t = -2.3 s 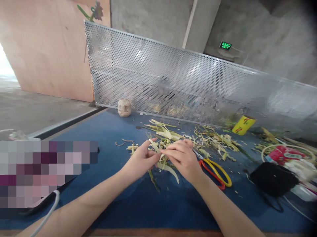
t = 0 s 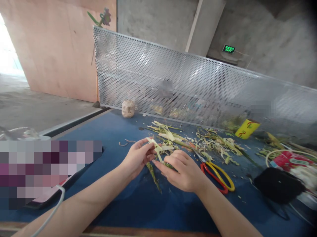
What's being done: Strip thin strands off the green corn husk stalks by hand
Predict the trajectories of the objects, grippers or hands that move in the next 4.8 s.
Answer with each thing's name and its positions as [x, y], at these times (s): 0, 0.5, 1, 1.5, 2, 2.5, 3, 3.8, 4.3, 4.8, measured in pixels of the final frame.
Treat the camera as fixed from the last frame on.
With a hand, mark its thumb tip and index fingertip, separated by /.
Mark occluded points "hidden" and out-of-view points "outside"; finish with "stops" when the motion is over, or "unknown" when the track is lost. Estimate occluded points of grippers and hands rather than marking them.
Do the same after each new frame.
pale green corn husk piece: [158, 150] [163, 152] [167, 162] [167, 165] [165, 158] [165, 157] [166, 157] [164, 151] [163, 150] [168, 149]
left hand: [155, 143]/[155, 139] [167, 151]/[159, 137] [172, 156]/[164, 144] [173, 164]/[167, 146] [169, 158]/[160, 140] [169, 161]/[160, 141] [167, 155]/[157, 137] [167, 153]/[157, 134] [166, 149]/[155, 132] [167, 152]/[157, 132]
right hand: [165, 169]/[156, 165] [178, 158]/[169, 147] [169, 154]/[168, 153] [169, 151]/[170, 151] [167, 158]/[173, 166] [166, 162]/[167, 170] [172, 158]/[172, 166] [157, 167]/[159, 167] [162, 161]/[163, 164] [177, 146]/[175, 157]

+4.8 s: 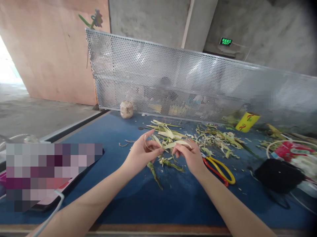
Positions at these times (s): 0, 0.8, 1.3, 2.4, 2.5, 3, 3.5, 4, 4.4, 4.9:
pale green corn husk piece: [166, 147] [166, 151] [167, 151] [166, 150] [166, 151] [169, 153] [172, 148] [170, 151] [167, 148] [166, 149]
left hand: [165, 150]/[155, 131] [162, 149]/[151, 125] [160, 146]/[150, 129] [159, 142]/[149, 128] [164, 149]/[155, 131] [165, 154]/[160, 132] [163, 150]/[157, 130] [158, 148]/[158, 128] [154, 146]/[156, 126] [162, 152]/[148, 125]
right hand: [175, 143]/[174, 154] [166, 149]/[165, 152] [166, 151]/[170, 154] [167, 149]/[166, 150] [167, 149]/[166, 149] [165, 150]/[165, 155] [172, 142]/[169, 146] [166, 152]/[168, 151] [170, 144]/[169, 150] [169, 145]/[166, 147]

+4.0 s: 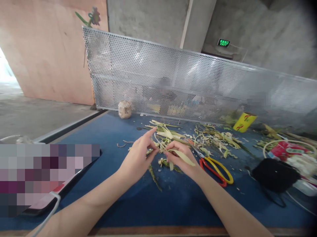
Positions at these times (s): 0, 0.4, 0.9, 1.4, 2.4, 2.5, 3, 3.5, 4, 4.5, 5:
pale green corn husk piece: [168, 151] [166, 149] [165, 150] [164, 148] [164, 151] [164, 151] [166, 159] [168, 162] [167, 159] [166, 153] [165, 155]
left hand: [156, 149]/[157, 129] [152, 147]/[154, 126] [161, 153]/[146, 126] [159, 147]/[138, 125] [161, 150]/[145, 129] [162, 151]/[145, 129] [167, 155]/[149, 133] [171, 162]/[156, 135] [169, 159]/[152, 133] [165, 157]/[145, 129] [167, 160]/[149, 133]
right hand: [165, 152]/[166, 152] [169, 145]/[167, 150] [168, 146]/[165, 147] [167, 147]/[168, 150] [168, 150]/[170, 159] [169, 152]/[171, 160] [165, 152]/[167, 154] [169, 151]/[172, 155] [169, 146]/[170, 151] [163, 156]/[162, 152] [167, 156]/[164, 155]

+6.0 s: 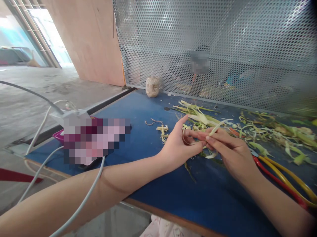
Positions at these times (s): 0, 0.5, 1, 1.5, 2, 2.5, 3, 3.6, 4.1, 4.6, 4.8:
pale green corn husk piece: [207, 139] [208, 141] [215, 147] [210, 145] [207, 147] [208, 150] [215, 140] [210, 151] [208, 144] [213, 144] [213, 144]
left hand: [208, 145]/[190, 115] [206, 151]/[197, 116] [208, 148]/[195, 118] [207, 141]/[197, 122] [208, 144]/[195, 125] [209, 143]/[199, 127] [210, 147]/[193, 118] [209, 146]/[182, 114] [209, 144]/[185, 108] [210, 145]/[191, 110] [211, 147]/[194, 111]
right hand: [208, 139]/[202, 134] [209, 143]/[201, 139] [220, 148]/[210, 140] [222, 143]/[213, 137] [215, 153]/[209, 146] [213, 156]/[211, 152] [218, 151]/[214, 147] [216, 155]/[207, 151] [213, 155]/[205, 154] [217, 144]/[214, 143] [216, 143]/[214, 146]

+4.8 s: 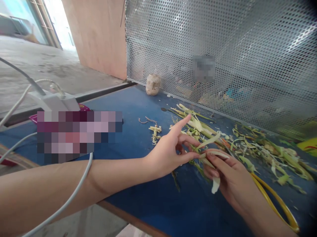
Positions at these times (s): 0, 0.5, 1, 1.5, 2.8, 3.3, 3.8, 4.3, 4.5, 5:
pale green corn husk piece: [204, 154] [197, 149] [195, 148] [204, 164] [198, 149] [195, 152] [195, 159] [191, 164] [198, 162] [189, 170]
left hand: [202, 157]/[190, 116] [195, 149]/[188, 116] [189, 150]/[188, 120] [194, 166]/[211, 132] [191, 155]/[192, 119] [190, 157]/[193, 123] [191, 164]/[197, 131] [193, 170]/[197, 138] [197, 168]/[198, 137] [203, 179]/[202, 147]
right hand: [208, 153]/[205, 156] [200, 160]/[196, 157] [201, 171]/[191, 162] [217, 161]/[210, 156] [205, 157]/[218, 137] [202, 162]/[200, 160] [204, 174]/[194, 169] [207, 178]/[193, 173] [208, 176]/[195, 171] [214, 185]/[192, 186]

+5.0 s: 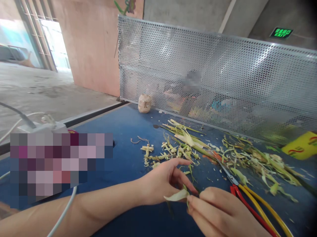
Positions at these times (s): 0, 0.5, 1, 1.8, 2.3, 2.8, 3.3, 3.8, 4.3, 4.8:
pale green corn husk piece: [182, 194] [182, 196] [188, 173] [189, 176] [186, 169] [186, 166] [188, 167] [189, 171] [185, 164] [179, 170]
left hand: [196, 202]/[193, 165] [196, 206]/[195, 169] [189, 191]/[189, 158] [186, 180]/[183, 147] [184, 171]/[180, 147] [182, 173]/[173, 135] [183, 172]/[174, 138] [186, 175]/[179, 144] [182, 167]/[177, 140] [175, 170]/[173, 137]
right hand: [205, 209]/[186, 212] [202, 218]/[189, 218] [200, 199]/[189, 194] [199, 185]/[192, 182] [200, 177]/[194, 177] [201, 169]/[197, 167] [202, 170]/[196, 170] [200, 177]/[193, 175] [204, 170]/[197, 165] [195, 176]/[191, 170]

